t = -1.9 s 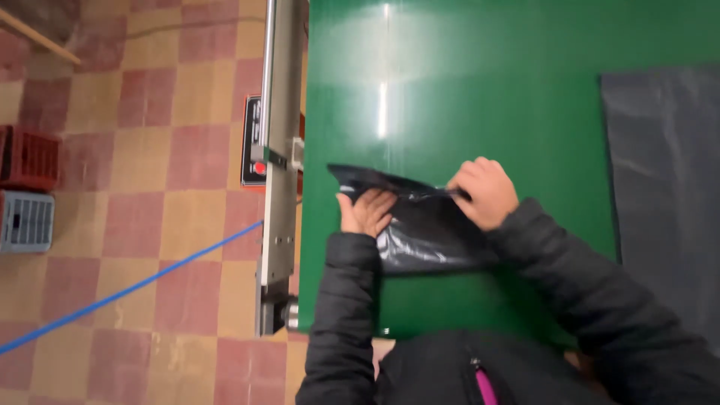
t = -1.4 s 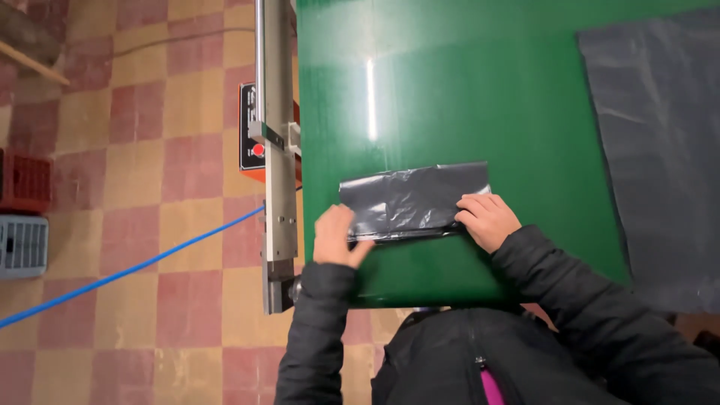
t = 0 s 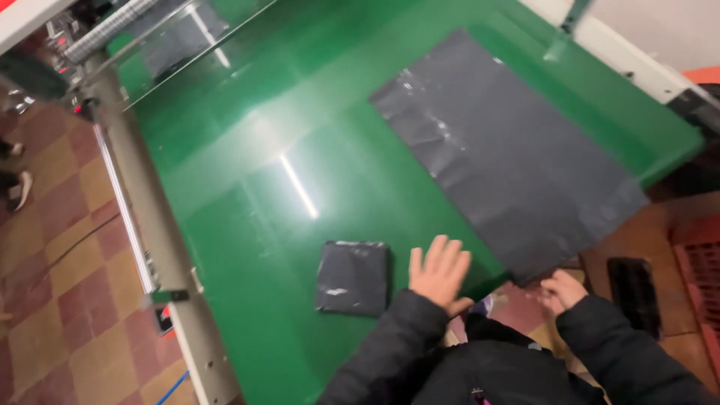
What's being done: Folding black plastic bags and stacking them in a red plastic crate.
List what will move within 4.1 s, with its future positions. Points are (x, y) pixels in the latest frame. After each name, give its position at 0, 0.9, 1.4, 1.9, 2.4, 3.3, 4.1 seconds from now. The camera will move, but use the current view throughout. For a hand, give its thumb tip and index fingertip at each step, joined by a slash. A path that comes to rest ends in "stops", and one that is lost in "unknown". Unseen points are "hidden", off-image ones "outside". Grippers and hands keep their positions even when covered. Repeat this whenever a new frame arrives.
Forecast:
black plastic bag: (506, 158) (459, 179) (470, 185) (466, 190) (469, 172) (504, 187) (380, 245)
left hand: (463, 301)/(460, 254) (403, 136)/(399, 134) (405, 133)/(390, 133) (385, 171)/(418, 164) (460, 213)/(454, 197) (488, 176)/(466, 175) (334, 270)/(314, 271)
right hand: (534, 288)/(521, 277) (507, 94)/(511, 88) (481, 98)/(481, 80) (530, 135)/(525, 131) (535, 183)/(523, 168) (530, 201)/(525, 194) (376, 268)/(376, 240)

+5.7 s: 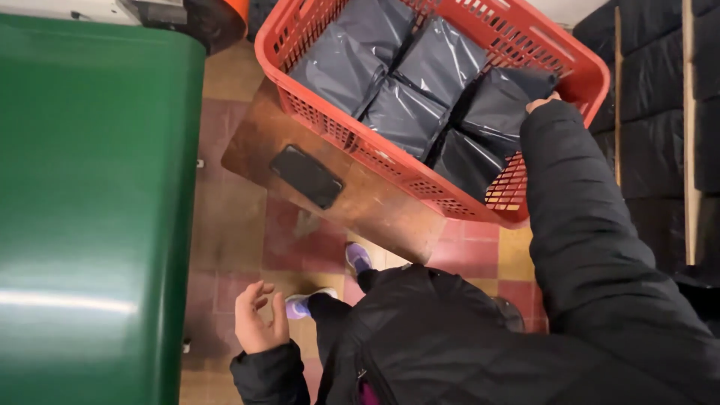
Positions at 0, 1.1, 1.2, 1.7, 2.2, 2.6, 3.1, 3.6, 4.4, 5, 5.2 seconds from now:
black plastic bag: hidden (108, 157) (108, 157) (108, 157) (108, 157) (108, 157) (108, 157) (108, 157) (108, 157) (108, 157) (119, 178)
left hand: (278, 295)/(258, 281) outside outside outside outside outside outside outside outside outside (113, 323)/(94, 312)
right hand: (535, 108)/(557, 97) (248, 365)/(216, 367) outside outside outside outside outside outside outside (211, 279)/(199, 271) (233, 244)/(208, 231)

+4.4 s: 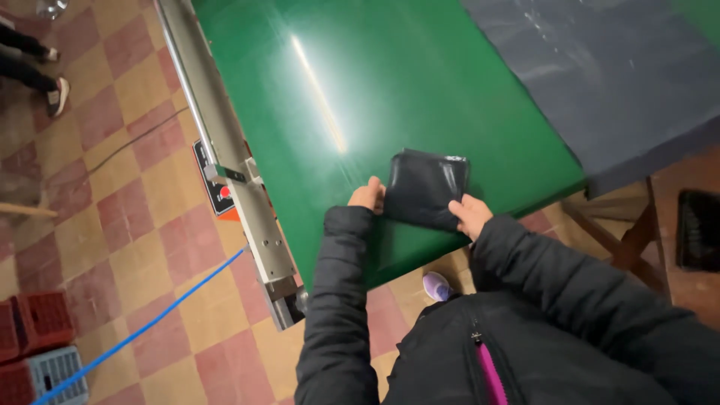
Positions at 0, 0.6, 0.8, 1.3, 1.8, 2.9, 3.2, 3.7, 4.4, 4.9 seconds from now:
black plastic bag: (426, 189) (407, 171) (407, 171) (407, 171) (407, 171) (407, 171) (407, 171) (407, 171) hidden hidden
black plastic bag: (608, 73) (608, 73) (565, 84) (542, 110) (512, 112) (538, 96) (564, 100) (580, 103) (431, 166) (417, 175)
left hand: (384, 181)/(386, 195) (519, 179)/(528, 147) (586, 149)/(597, 133) (526, 73)/(523, 74) (455, 58)/(442, 59) (531, 120)/(531, 98) (561, 129)/(557, 126) (589, 56)/(561, 57) (404, 152)/(386, 154) (403, 158)/(385, 150)
right hand: (450, 206)/(440, 198) (566, 194)/(559, 181) (608, 193)/(602, 169) (671, 61)/(664, 37) (545, 11)/outside (636, 78)/(628, 68) (575, 127)/(559, 111) (632, 88)/(618, 79) (450, 161)/(452, 130) (429, 168)/(438, 129)

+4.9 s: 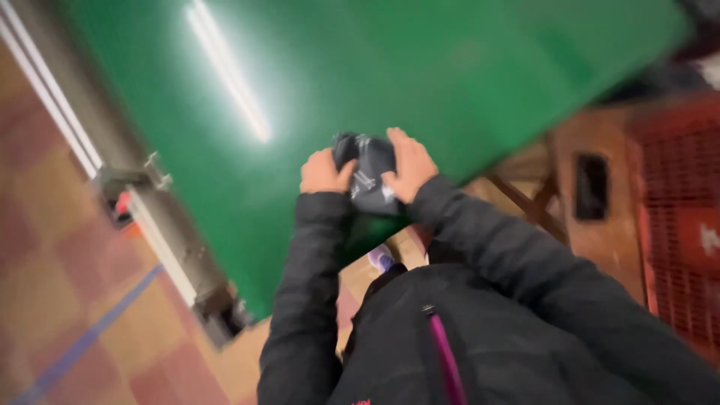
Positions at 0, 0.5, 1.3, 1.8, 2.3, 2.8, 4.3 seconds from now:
black plastic bag: (369, 172) (529, 209) (699, 268) hidden hidden hidden hidden
black plastic bag: hidden hidden (366, 76) (366, 76) (302, 232) (309, 192) (285, 185)
left hand: (354, 163)/(333, 154) (507, 197)/(529, 182) (547, 214)/(552, 194) (409, 259)/(394, 236) (328, 322)/(325, 314) (254, 218)/(251, 205) (215, 207)/(250, 177)
right hand: (384, 175)/(391, 131) (544, 214)/(552, 175) (711, 221)/(715, 226) (488, 248)/(488, 207) (426, 262)/(412, 257) (388, 134)/(381, 125) (329, 148)/(323, 144)

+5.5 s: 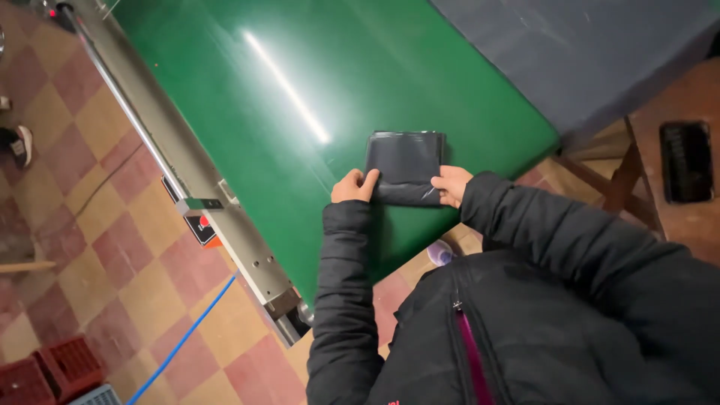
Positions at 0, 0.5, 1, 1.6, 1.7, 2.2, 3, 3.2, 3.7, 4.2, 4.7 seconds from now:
black plastic bag: (405, 169) (383, 170) (383, 170) (383, 170) (383, 170) (383, 170) (383, 170) (383, 170) (383, 170) hidden hidden
black plastic bag: (585, 51) (585, 51) (552, 29) (493, 39) (490, 39) (486, 40) (519, 45) (524, 69) (538, 58) (411, 176) (402, 170)
left hand: (374, 176)/(364, 184) (519, 144)/(529, 114) (562, 99)/(565, 90) (410, 45)/(402, 54) (409, 44)/(400, 52) (435, 52)/(446, 48) (498, 115)/(493, 114) (499, 73)/(503, 89) (507, 60)/(491, 63) (383, 185)/(369, 185) (383, 161)/(361, 164)
right hand: (433, 181)/(424, 176) (562, 149)/(553, 133) (677, 61)/(671, 51) outside outside outside (520, 102)/(506, 84) (535, 115)/(523, 107) (561, 72)/(571, 76) (437, 179)/(430, 149) (415, 170)/(425, 144)

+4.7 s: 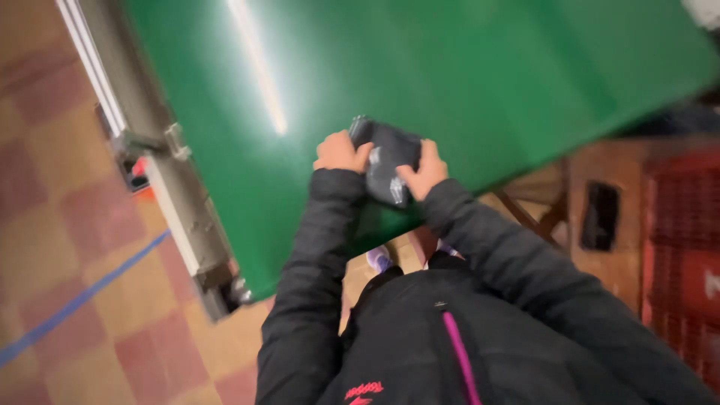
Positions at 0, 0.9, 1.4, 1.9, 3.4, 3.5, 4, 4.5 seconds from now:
black plastic bag: (386, 161) outside (718, 338) hidden hidden hidden hidden hidden
black plastic bag: hidden hidden hidden (378, 20) (314, 128) (313, 127) (310, 122) (304, 165)
left hand: (370, 146)/(346, 142) (576, 238)/(597, 213) (560, 240)/(570, 217) (506, 259)/(510, 235) (248, 128)/(245, 138) (249, 127)/(243, 138) (288, 127)/(268, 118) (219, 188)/(249, 169)
right hand: (399, 164)/(417, 142) outside outside (668, 325)/(667, 300) (340, 65)/(342, 59) (339, 62)/(342, 55) (334, 71)/(333, 63) (368, 171)/(355, 167)

